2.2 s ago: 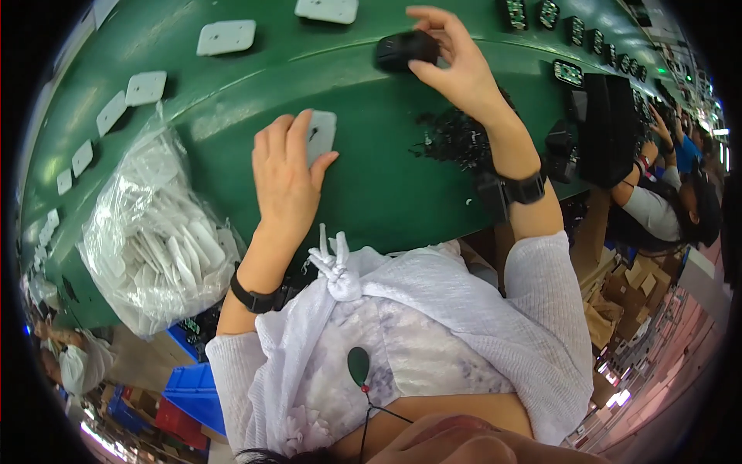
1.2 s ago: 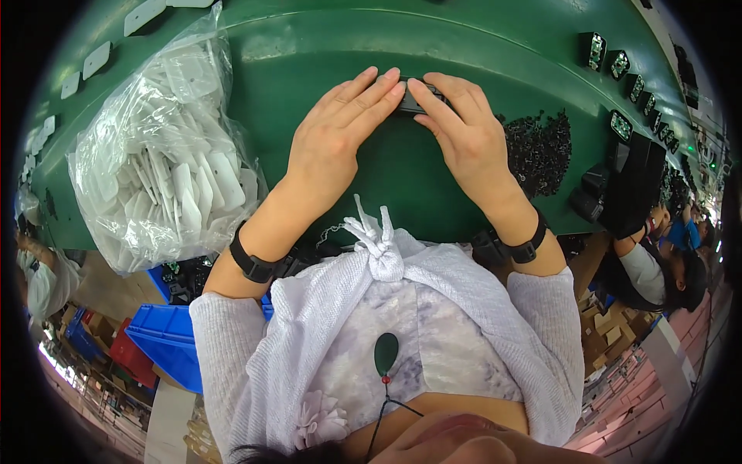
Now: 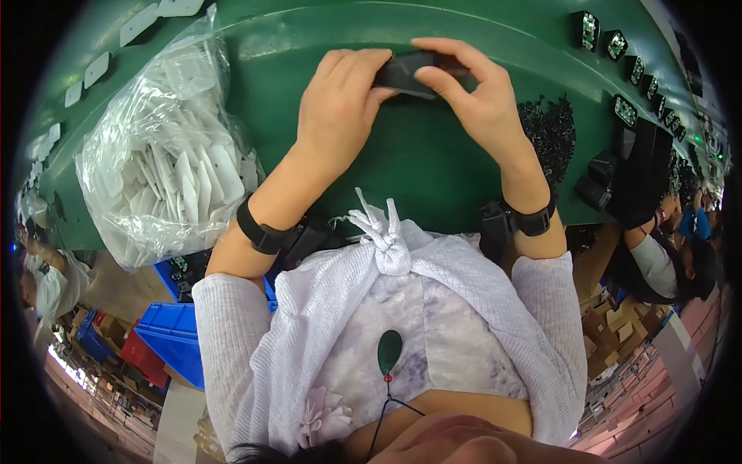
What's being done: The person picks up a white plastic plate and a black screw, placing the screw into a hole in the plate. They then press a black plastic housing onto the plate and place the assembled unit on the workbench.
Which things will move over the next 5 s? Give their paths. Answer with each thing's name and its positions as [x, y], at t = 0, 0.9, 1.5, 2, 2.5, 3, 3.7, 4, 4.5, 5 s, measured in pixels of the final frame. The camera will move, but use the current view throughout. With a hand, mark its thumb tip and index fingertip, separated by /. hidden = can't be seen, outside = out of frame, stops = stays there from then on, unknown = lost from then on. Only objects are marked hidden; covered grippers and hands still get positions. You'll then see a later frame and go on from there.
white plastic plate: [406, 90] outside outside stops
black plastic housing: [408, 72] outside outside hidden hidden hidden hidden hidden hidden hidden
white plastic plate: hidden [194, 196] [250, 148] [396, 116] [423, 115] [418, 90] [429, 119] [413, 115] [411, 117] [420, 95]
small black screw: hidden hidden hidden hidden hidden [445, 96] [428, 85] [425, 101] [422, 114] [411, 103]
left hand: [386, 91]/[383, 52] [207, 198]/[175, 192] [237, 160]/[243, 131] [375, 117]/[385, 74] [411, 113]/[427, 102] [413, 95]/[420, 80] [432, 106]/[425, 95] [415, 106]/[415, 99] [408, 120]/[418, 107] [404, 114]/[406, 97]
right hand: [420, 80]/[416, 49] outside [526, 35]/[527, 23] [483, 98]/[489, 96] [478, 93]/[479, 82] [450, 96]/[444, 65] [444, 88]/[465, 61] [438, 99]/[438, 85] [433, 121]/[436, 114] [423, 109]/[428, 103]

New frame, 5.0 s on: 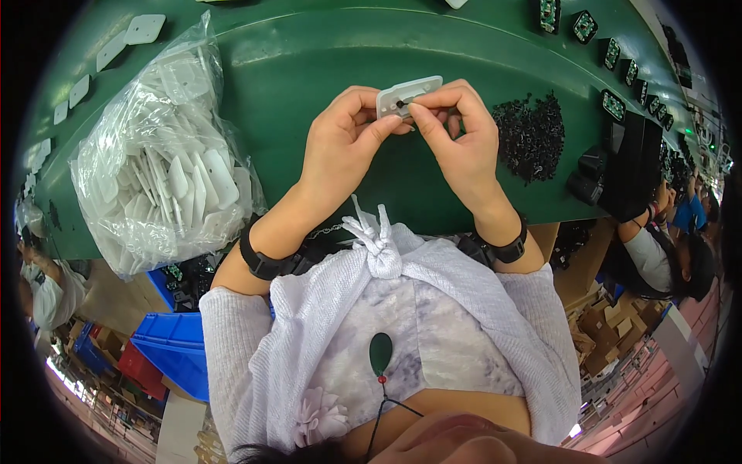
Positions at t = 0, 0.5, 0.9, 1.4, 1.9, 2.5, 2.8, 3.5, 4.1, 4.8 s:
white plastic plate: [409, 96] [406, 109] [410, 114] [339, 96] [386, 87] hidden hidden [407, 89] outside outside
small black screw: [401, 104] [402, 115] [368, 101] [334, 88] [383, 84] hidden hidden hidden hidden hidden
black plastic housing: [591, 164] [591, 164] [591, 164] [584, 173] [546, 85] [387, 100] [389, 100] [399, 59] outside outside
left hand: [394, 116]/[396, 99] [390, 114]/[390, 112] [383, 117]/[396, 98] [323, 67]/[326, 53] [359, 112]/[364, 71] [336, 113]/[375, 81] [342, 119]/[377, 86] [396, 105]/[390, 97] [283, 160]/[283, 153] [163, 180]/[155, 181]
right hand: [413, 110]/[417, 104] [420, 111]/[443, 89] [406, 120]/[419, 114] [579, 149]/[600, 160] [558, 103]/[570, 71] [406, 115]/[395, 89] [409, 117]/[390, 91] [409, 90]/[416, 47] outside [497, 22]/[490, 6]

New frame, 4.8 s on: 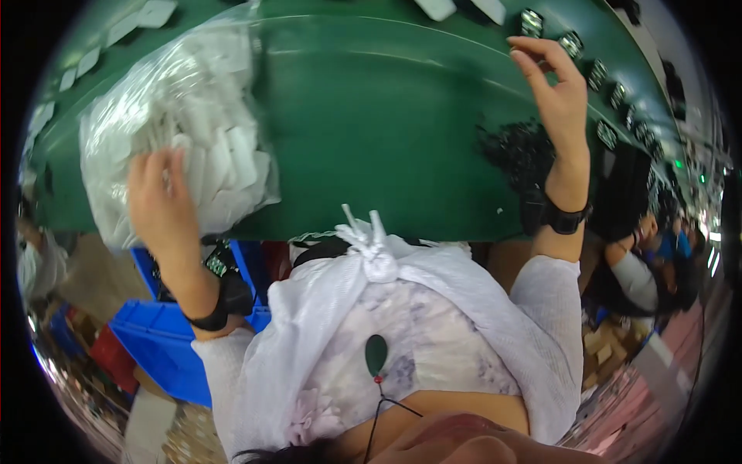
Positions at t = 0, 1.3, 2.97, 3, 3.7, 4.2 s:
white plastic plate: hidden [401, 123] [395, 89] [390, 87] [397, 102] [366, 105]
left hand: [177, 152]/[168, 153] [383, 119]/[397, 112] [382, 108]/[386, 97] [379, 106]/[383, 96] [382, 107]/[386, 106] [350, 73]/[354, 72]
right hand: [519, 54]/[515, 39] [461, 120]/[468, 116] [405, 103]/[414, 100] [401, 101]/[410, 99] [399, 119]/[419, 101] [429, 94]/[454, 73]

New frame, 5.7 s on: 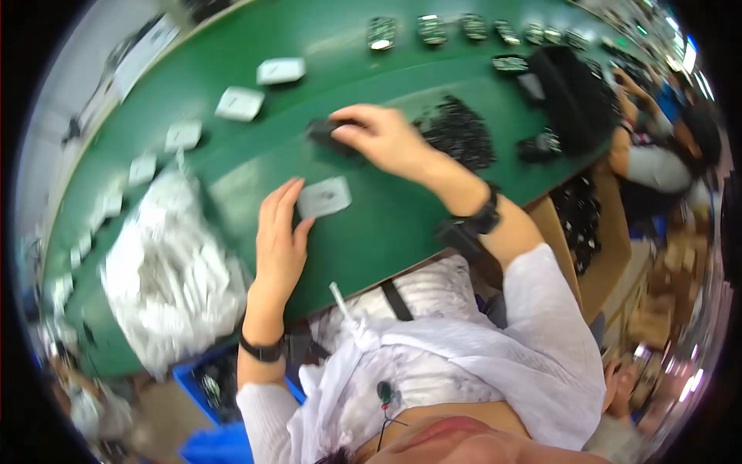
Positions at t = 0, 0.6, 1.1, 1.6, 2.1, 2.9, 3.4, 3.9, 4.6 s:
white plastic plate: [323, 197] hidden hidden [294, 196] [310, 82] [283, 96] stops
black plastic housing: [335, 136] [325, 199] [331, 194] [313, 166] [307, 132] [299, 81] hidden hidden hidden
white plastic plate: hidden hidden hidden hidden hidden hidden [304, 203] [313, 198] [323, 203]
small black screw: hidden hidden hidden hidden hidden [359, 163] [341, 181] [320, 203] [320, 213]
left hand: [304, 219]/[300, 181] [292, 231]/[307, 194] [311, 229]/[313, 193] [324, 201]/[323, 196] [279, 263]/[261, 240] [167, 251]/[156, 245] [291, 211]/[295, 197] [312, 210]/[312, 198] [319, 223]/[318, 213]
right hand: [337, 136]/[334, 118] [336, 209]/[319, 188] [347, 201]/[322, 182] [325, 183]/[317, 147] [332, 64]/[323, 53] [341, 96]/[342, 87] [361, 164]/[354, 156] [329, 204]/[324, 198] [329, 215]/[334, 209]

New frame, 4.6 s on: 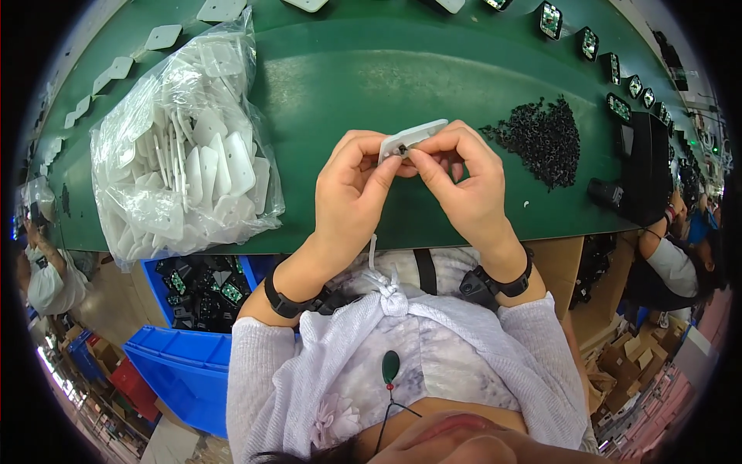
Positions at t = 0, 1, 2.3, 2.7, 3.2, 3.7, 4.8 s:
white plastic plate: [412, 139] [404, 148] [391, 142] hidden hidden hidden [465, 18]
black plastic housing: [497, 3] hidden [457, 83] [385, 145] [393, 145] [394, 144] outside
left hand: [396, 159]/[400, 147] [365, 141]/[376, 129] [366, 163]/[375, 123] [346, 165]/[371, 130] [350, 176]/[369, 137] [351, 175]/[370, 133] [217, 154]/[201, 139]
right hand: [413, 155]/[422, 151] [408, 151]/[419, 132] [465, 102]/[465, 62] [410, 158]/[390, 127] [408, 161]/[384, 133] [405, 152]/[387, 129] [470, 11]/outside

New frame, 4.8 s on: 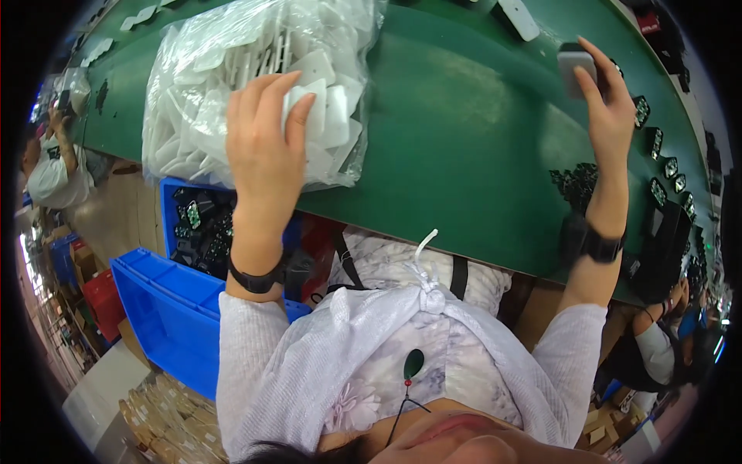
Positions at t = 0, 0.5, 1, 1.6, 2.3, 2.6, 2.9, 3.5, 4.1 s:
white plastic plate: [576, 74] [567, 64] [577, 61] [557, 33] [554, 34] hidden hidden hidden hidden
black plastic housing: [573, 51] [547, 56] [556, 51] [549, 41] [541, 32] hidden hidden hidden hidden
white plastic plate: hidden hidden hidden [252, 63] [434, 162] [477, 169] [489, 165] [493, 154] [498, 149]
small black screw: hidden hidden hidden hidden hidden hidden hidden [527, 151] [494, 161]
left hand: [312, 98]/[301, 76] [337, 80]/[316, 56] [328, 72]/[309, 59] [221, 88]/[206, 48] [405, 153]/[416, 136] [460, 166]/[469, 146] [475, 164]/[480, 143] [484, 157]/[495, 147] [479, 164]/[494, 156]
right hand: [578, 67]/[580, 41] [573, 54]/[566, 37] [579, 51]/[575, 36] [556, 26]/[557, 12] [568, 108]/[572, 88] [548, 177]/[556, 168] [547, 175]/[549, 168] [538, 152]/[539, 145] [502, 166]/[508, 161]

